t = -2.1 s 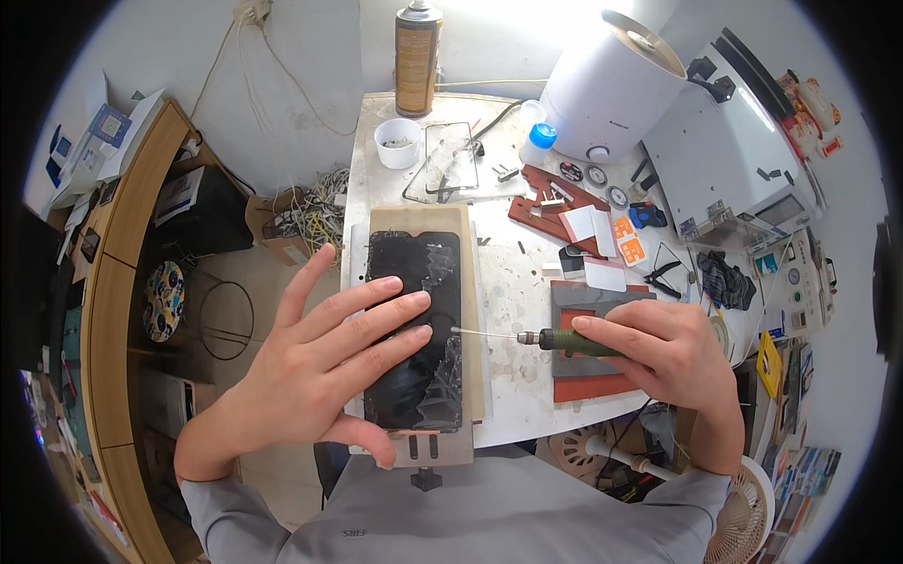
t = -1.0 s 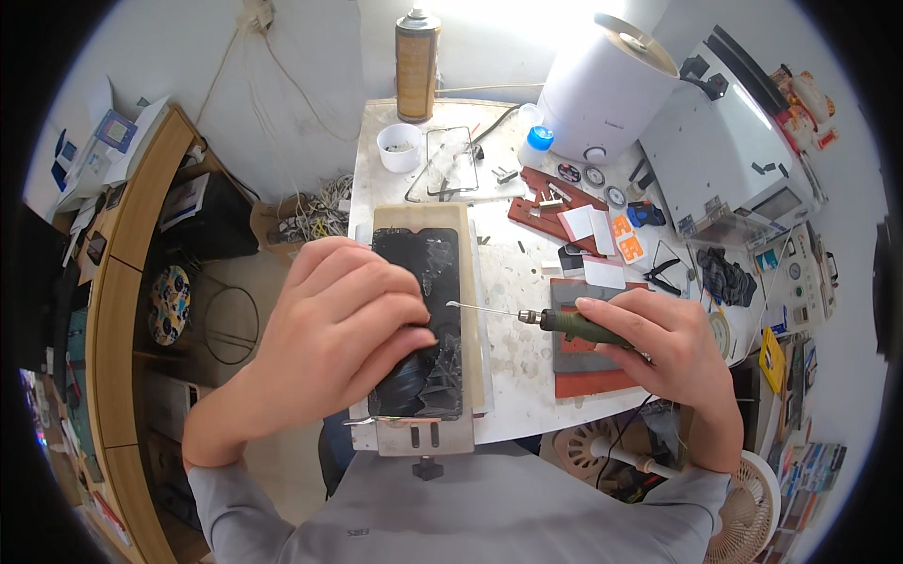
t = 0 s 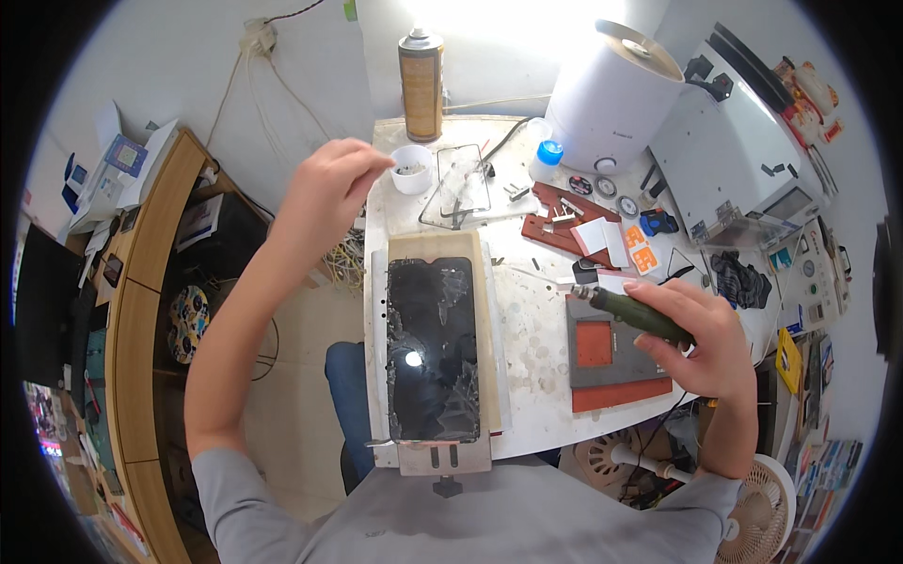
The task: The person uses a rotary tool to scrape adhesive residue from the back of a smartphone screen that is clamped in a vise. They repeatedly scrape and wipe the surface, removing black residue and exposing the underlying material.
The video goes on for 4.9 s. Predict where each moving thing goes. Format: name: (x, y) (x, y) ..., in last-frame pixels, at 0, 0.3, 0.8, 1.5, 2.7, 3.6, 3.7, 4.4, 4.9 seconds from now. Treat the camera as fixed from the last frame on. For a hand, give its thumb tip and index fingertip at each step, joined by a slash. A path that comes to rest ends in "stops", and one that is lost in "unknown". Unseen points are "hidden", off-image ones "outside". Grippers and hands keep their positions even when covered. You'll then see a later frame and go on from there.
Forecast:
green rotary tool: (631, 312) (638, 327) (584, 305) (579, 302) (573, 302) (568, 331) (569, 330) (565, 300) (565, 311)
left hand: (378, 173)/(384, 165) (399, 151)/(403, 149) (371, 167)/(392, 155) (396, 437)/(414, 350) (397, 441)/(413, 351) stops
right hand: (649, 346)/(630, 287) (651, 357)/(636, 302) (619, 329)/(588, 282) (613, 327)/(584, 282) (610, 327)/(578, 281) (611, 352)/(576, 311) (612, 352)/(578, 308) (607, 319)/(569, 278) (607, 334)/(568, 289)

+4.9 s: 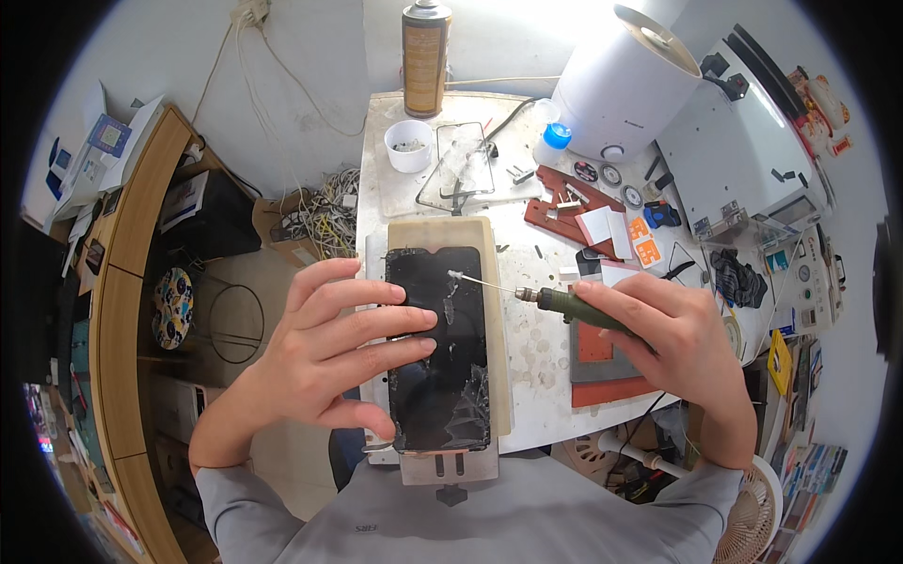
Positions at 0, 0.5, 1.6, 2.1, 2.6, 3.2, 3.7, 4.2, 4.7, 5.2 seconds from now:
green rotary tool: (576, 307) (574, 313) (542, 339) (593, 316) (587, 299) (586, 319) (593, 317) (582, 315) (576, 308) (575, 314)
left hand: (399, 455)/(411, 345) (401, 453)/(410, 345) (424, 435)/(411, 335) (413, 443)/(411, 343) (404, 450)/(408, 348) (404, 451)/(408, 348) unknown
right hand: (616, 332)/(582, 286) (615, 339)/(585, 293) (553, 357)/(545, 326) (621, 347)/(605, 293) (628, 327)/(600, 278) (624, 341)/(594, 298) (629, 343)/(602, 297) (620, 338)/(592, 294) (619, 335)/(584, 288) (612, 339)/(580, 293)

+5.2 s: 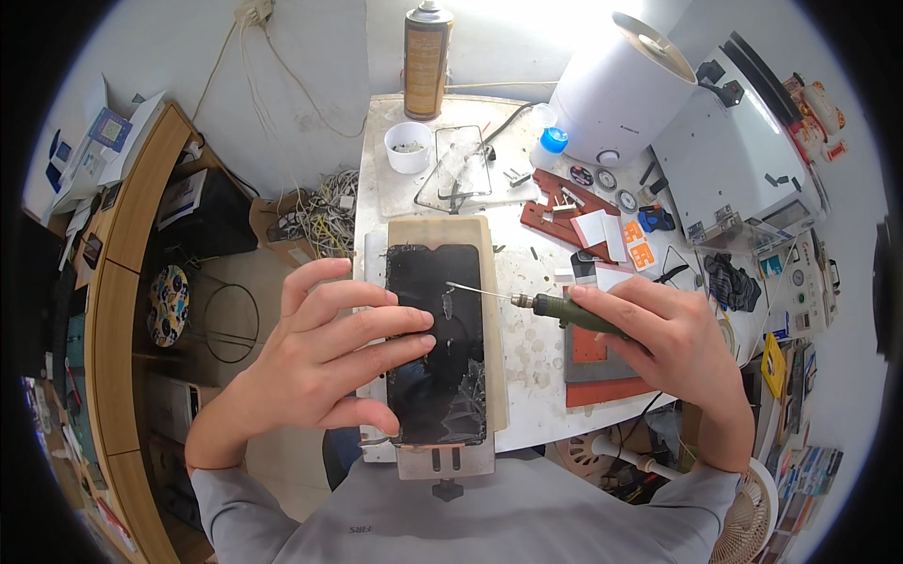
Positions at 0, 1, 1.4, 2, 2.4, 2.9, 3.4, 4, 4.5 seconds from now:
green rotary tool: (570, 313) (569, 325) (569, 333) (576, 340) (593, 345) (617, 307) (596, 338) (594, 366) (590, 378)
right hand: (607, 338)/(575, 292) (609, 346)/(576, 305) (609, 354)/(579, 313) (613, 366)/(589, 320) (616, 378)/(598, 316) (628, 345)/(622, 281) (626, 364)/(605, 317) (623, 383)/(601, 347) (618, 393)/(599, 360)

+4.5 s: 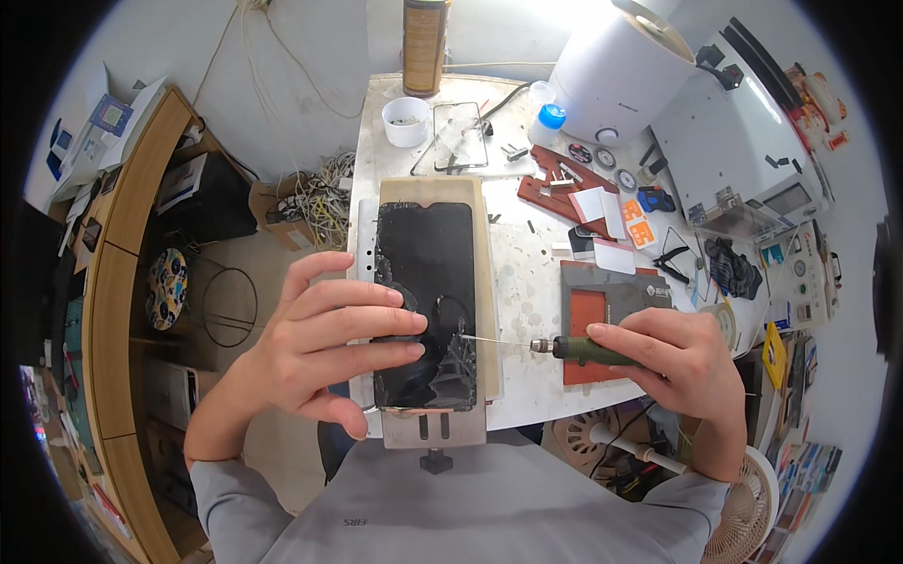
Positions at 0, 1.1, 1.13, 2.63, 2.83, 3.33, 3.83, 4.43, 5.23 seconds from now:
green rotary tool: (588, 350) (593, 362) (594, 362) (628, 329) (571, 299) (524, 299) (591, 348) (586, 352) (581, 364)
left hand: (367, 457)/(402, 351) (374, 451)/(400, 343) (375, 449)/(401, 342) (375, 450)/(397, 342) (368, 445)/(385, 344) (324, 423)/(360, 315) (354, 454)/(385, 350) (364, 467)/(395, 357) (371, 469)/(399, 355)
right hand: (617, 368)/(597, 329) (616, 386)/(600, 348) (617, 385)/(600, 346) (612, 373)/(620, 304) (567, 330)/(575, 277) (527, 322)/(527, 281) (593, 382)/(594, 325) (619, 375)/(599, 332) (612, 386)/(592, 348)

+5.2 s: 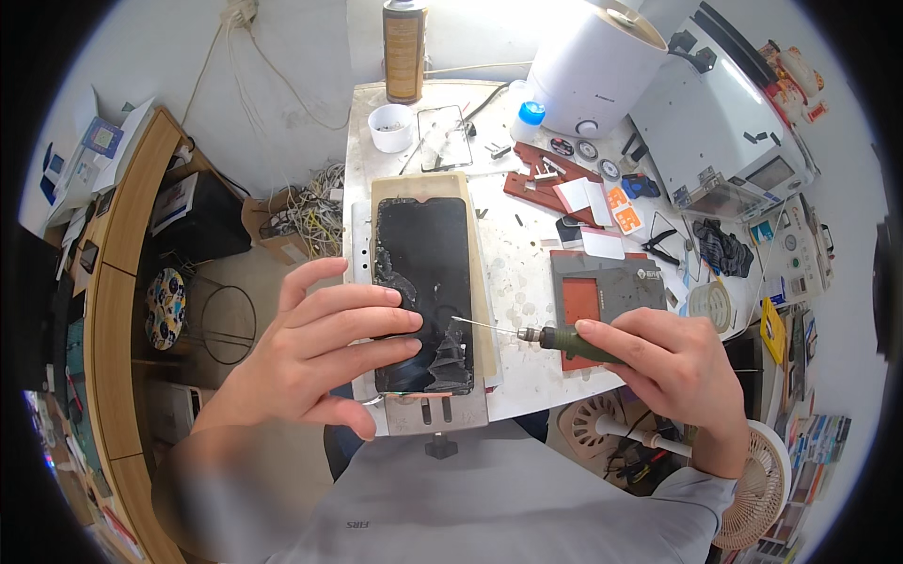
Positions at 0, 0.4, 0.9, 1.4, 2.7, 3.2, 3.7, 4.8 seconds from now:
green rotary tool: (576, 344) (575, 354) (575, 366) (577, 375) (587, 363) (518, 278) (515, 302) (591, 340)
left hand: (377, 458)/(398, 348) (378, 460)/(398, 346) (379, 460)/(397, 347) (380, 459)/(396, 345) (381, 455)/(395, 345) (361, 435)/(377, 322) (330, 397)/(348, 297) (386, 269)/(379, 254)
right hand: (609, 364)/(584, 327) (612, 369)/(586, 335) (619, 375)/(581, 345) (613, 393)/(590, 357) (622, 379)/(598, 339) (524, 294)/(519, 263) (521, 317)/(511, 290) (600, 371)/(587, 311)

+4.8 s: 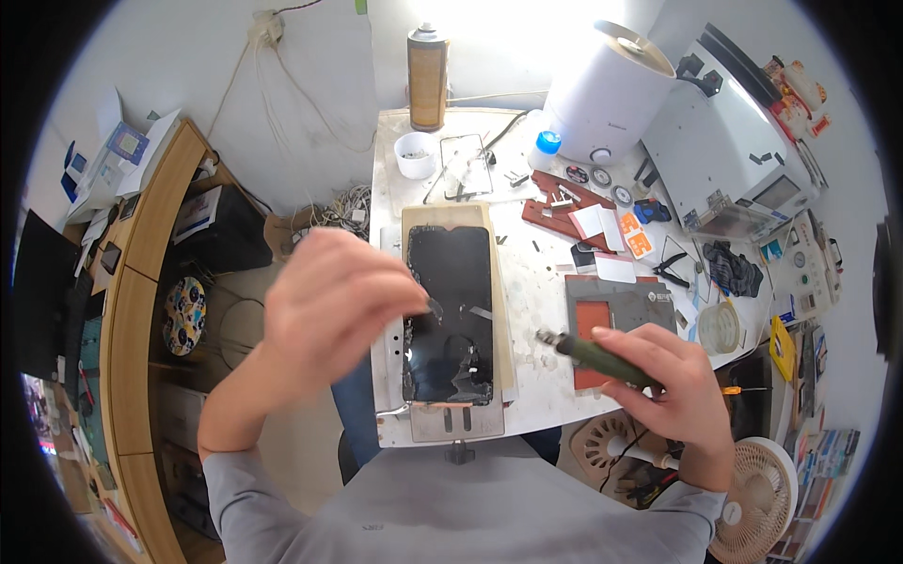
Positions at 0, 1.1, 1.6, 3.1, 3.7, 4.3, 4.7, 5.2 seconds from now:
green rotary tool: (598, 358) (580, 332) (577, 341) (584, 371) (577, 390) (577, 394) (591, 379) (536, 305)
left hand: (409, 291)/(404, 278) (385, 382)/(402, 322) (391, 441)/(411, 359) (389, 448)/(409, 359) (391, 447)/(409, 356) (391, 447)/(409, 355) (390, 445)/(405, 356) (396, 392)/(396, 328)
right hand: (607, 388)/(594, 331) (618, 357)/(588, 310) (616, 367)/(584, 320) (619, 387)/(589, 352) (617, 400)/(582, 372) (622, 406)/(582, 377) (624, 399)/(598, 357) (542, 325)/(538, 291)

